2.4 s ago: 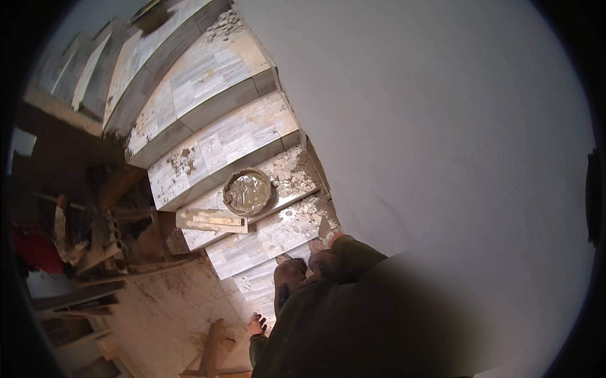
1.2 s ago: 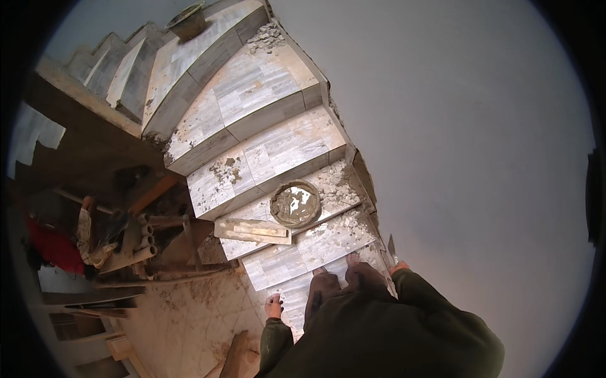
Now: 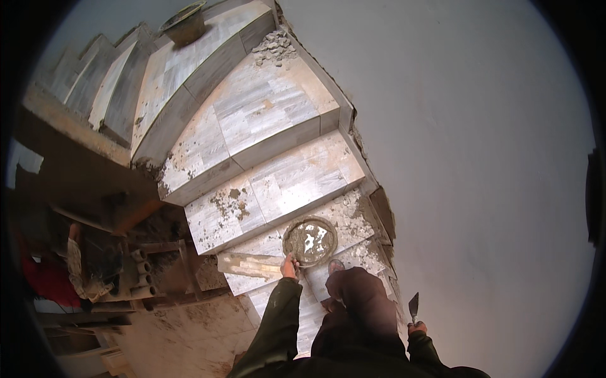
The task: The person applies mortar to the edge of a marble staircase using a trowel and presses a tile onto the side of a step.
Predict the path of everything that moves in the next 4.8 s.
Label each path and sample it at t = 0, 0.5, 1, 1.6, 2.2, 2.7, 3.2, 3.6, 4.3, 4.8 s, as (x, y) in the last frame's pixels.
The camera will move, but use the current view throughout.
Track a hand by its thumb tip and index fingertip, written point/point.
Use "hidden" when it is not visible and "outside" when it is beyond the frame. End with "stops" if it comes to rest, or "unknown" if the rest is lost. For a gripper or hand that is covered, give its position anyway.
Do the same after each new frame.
metal trowel: (414, 308) (411, 292) (407, 293) (407, 292) (366, 202) (278, 108) (303, 257) (290, 208) (256, 195) (174, 111)
round tub of wet mortar: (310, 241) (313, 241) (316, 210) (296, 175) (306, 182) stops
left hand: (290, 254)/(291, 255) (306, 240)/(310, 245) (302, 197)/(307, 206) (279, 182)/(283, 187) (182, 286)/(186, 285) (140, 189)/(146, 191) (147, 99)/(147, 103) (187, 21)/(183, 21) outside outside
right hand: (409, 325)/(414, 327) (410, 312)/(415, 314) (406, 312)/(411, 315) (405, 310)/(411, 315) (371, 228)/(376, 223) (278, 123)/(293, 127) (274, 279)/(282, 296) (250, 219)/(249, 240) (224, 167)/(211, 180) (169, 75)/(164, 87)

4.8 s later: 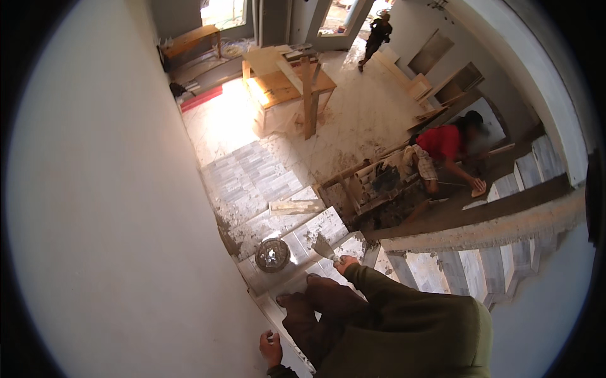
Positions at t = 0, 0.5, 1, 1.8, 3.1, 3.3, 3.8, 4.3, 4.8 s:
metal trowel: (325, 249) (310, 259) (283, 249) (281, 244) (283, 245) (284, 247) (285, 242) (284, 246) (281, 248)
left hand: (277, 333)/(271, 331) (289, 310)/(284, 308) (274, 295)/(270, 292) (264, 286)/(256, 281) (263, 289)/(256, 284) (261, 289)/(256, 284) (262, 294)/(256, 287) (265, 292)/(257, 287) (265, 289)/(259, 288)
right hand: (333, 263)/(340, 263) (323, 267)/(327, 263) (294, 253)/(293, 248) (289, 246)/(290, 245) (290, 250)/(291, 248) (290, 250)/(291, 247) (292, 248)/(295, 244) (290, 251)/(294, 251) (289, 253)/(291, 256)

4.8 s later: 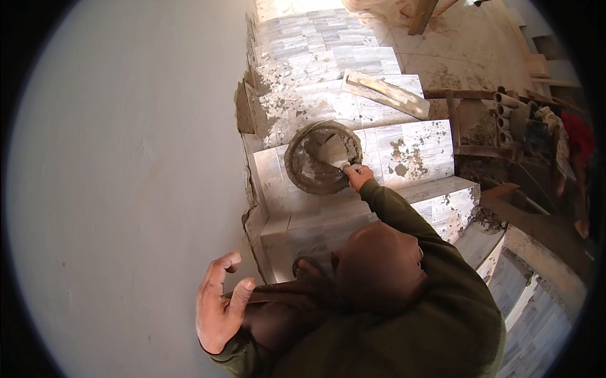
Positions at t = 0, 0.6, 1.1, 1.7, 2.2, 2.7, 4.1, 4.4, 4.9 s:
metal trowel: (334, 153) (324, 131) (271, 154) (269, 192) (254, 204) (273, 166) (328, 157) (315, 175) (264, 212)
left hand: (252, 279)/(237, 263) (159, 303)/(157, 274) (165, 330)/(165, 294) (159, 331)/(160, 292) (164, 331)/(164, 292) (164, 320)/(173, 282) (172, 322)/(174, 286) (168, 325)/(172, 289) (160, 322)/(166, 287)
right hand: (346, 168)/(346, 175) (352, 148)/(350, 155) (287, 165)/(296, 174) (276, 211)/(280, 210) (255, 215)/(259, 206) (289, 189)/(293, 183) (335, 176)/(332, 183) (318, 188)/(312, 190) (276, 211)/(273, 215)

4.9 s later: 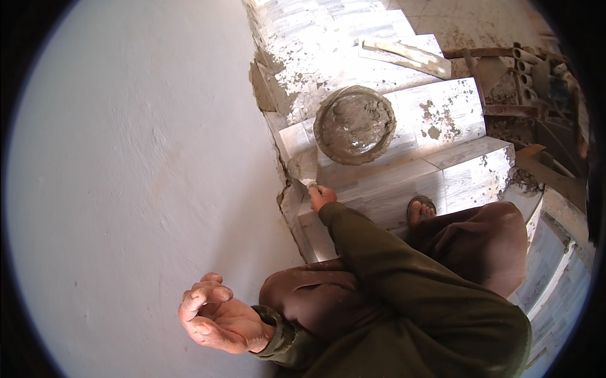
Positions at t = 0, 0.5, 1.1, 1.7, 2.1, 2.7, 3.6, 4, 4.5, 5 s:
metal trowel: (298, 191) (287, 179) (299, 175) (289, 198) (325, 83) (367, 110) (351, 120) (370, 114) (360, 119) (368, 114)
left hand: (197, 329)/(199, 288) (197, 329)/(198, 287) (198, 332)/(200, 289) (204, 328)/(204, 285) (211, 339)/(216, 296) (216, 347)/(209, 308) (213, 333)/(207, 299) (214, 337)/(208, 300) (221, 345)/(212, 308) (223, 345)/(212, 307)
right hand: (311, 188)/(308, 193) (287, 188)/(291, 185) (303, 196)/(305, 192) (297, 203)/(298, 195) (347, 88)/(358, 82) (381, 121)/(385, 115) (372, 132)/(378, 136) (385, 123)/(393, 120) (376, 127)/(384, 125) (391, 126)/(397, 125)

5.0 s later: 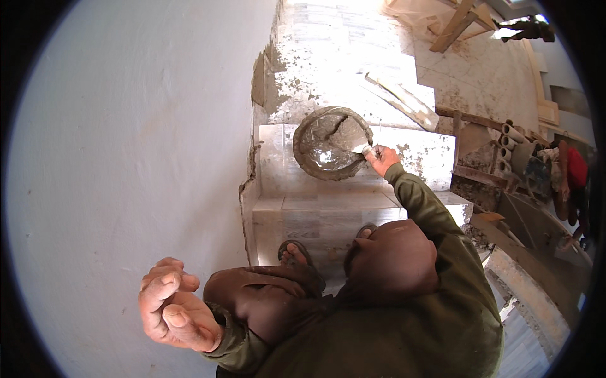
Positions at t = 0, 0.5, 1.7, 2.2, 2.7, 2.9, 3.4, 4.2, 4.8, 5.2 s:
metal trowel: (349, 137) (353, 141) (349, 141) (290, 155) (275, 166) (268, 169) (250, 181) (272, 161) (268, 159) (263, 161)
left hand: (172, 316)/(166, 271) (173, 322)/(171, 278) (176, 313)/(172, 268) (172, 338)/(171, 289) (157, 346)/(161, 301) (155, 347)/(159, 301) (156, 347)/(159, 305) (159, 337)/(167, 295) (153, 342)/(152, 300) (155, 339)/(157, 298)
right hand: (367, 155)/(373, 156) (364, 149)/(369, 149) (369, 163)/(372, 153) (322, 157)/(319, 144) (296, 170)/(299, 163) (291, 171)/(294, 168) (260, 177)/(262, 174) (292, 175)/(295, 174) (278, 164)/(279, 166) (279, 168)/(279, 166)

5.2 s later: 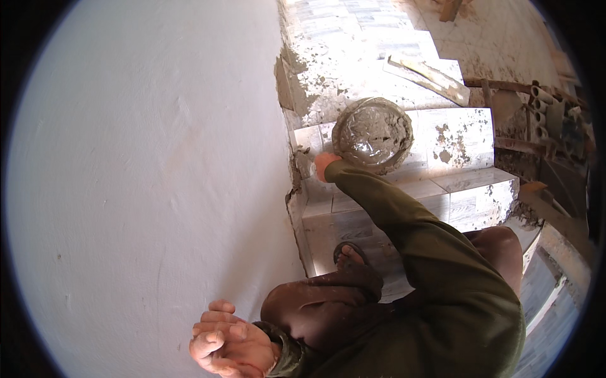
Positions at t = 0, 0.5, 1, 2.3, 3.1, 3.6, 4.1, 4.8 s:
metal trowel: (305, 165) (311, 165) (317, 165) (298, 166) (390, 119) (391, 128) (382, 131) (319, 166)
left hand: (214, 369)/(213, 331) (217, 370)/(219, 333) (217, 369)/(214, 328) (218, 343)/(214, 301) (223, 358)/(225, 323) (220, 351)/(218, 315) (224, 346)/(221, 307) (222, 367)/(218, 328)
right hand: (322, 170)/(322, 168) (303, 176)/(304, 174) (327, 185)/(331, 182) (310, 170)/(324, 166) (412, 124)/(414, 118) (404, 140)/(410, 136) (409, 142)/(412, 143) (349, 161)/(350, 150)

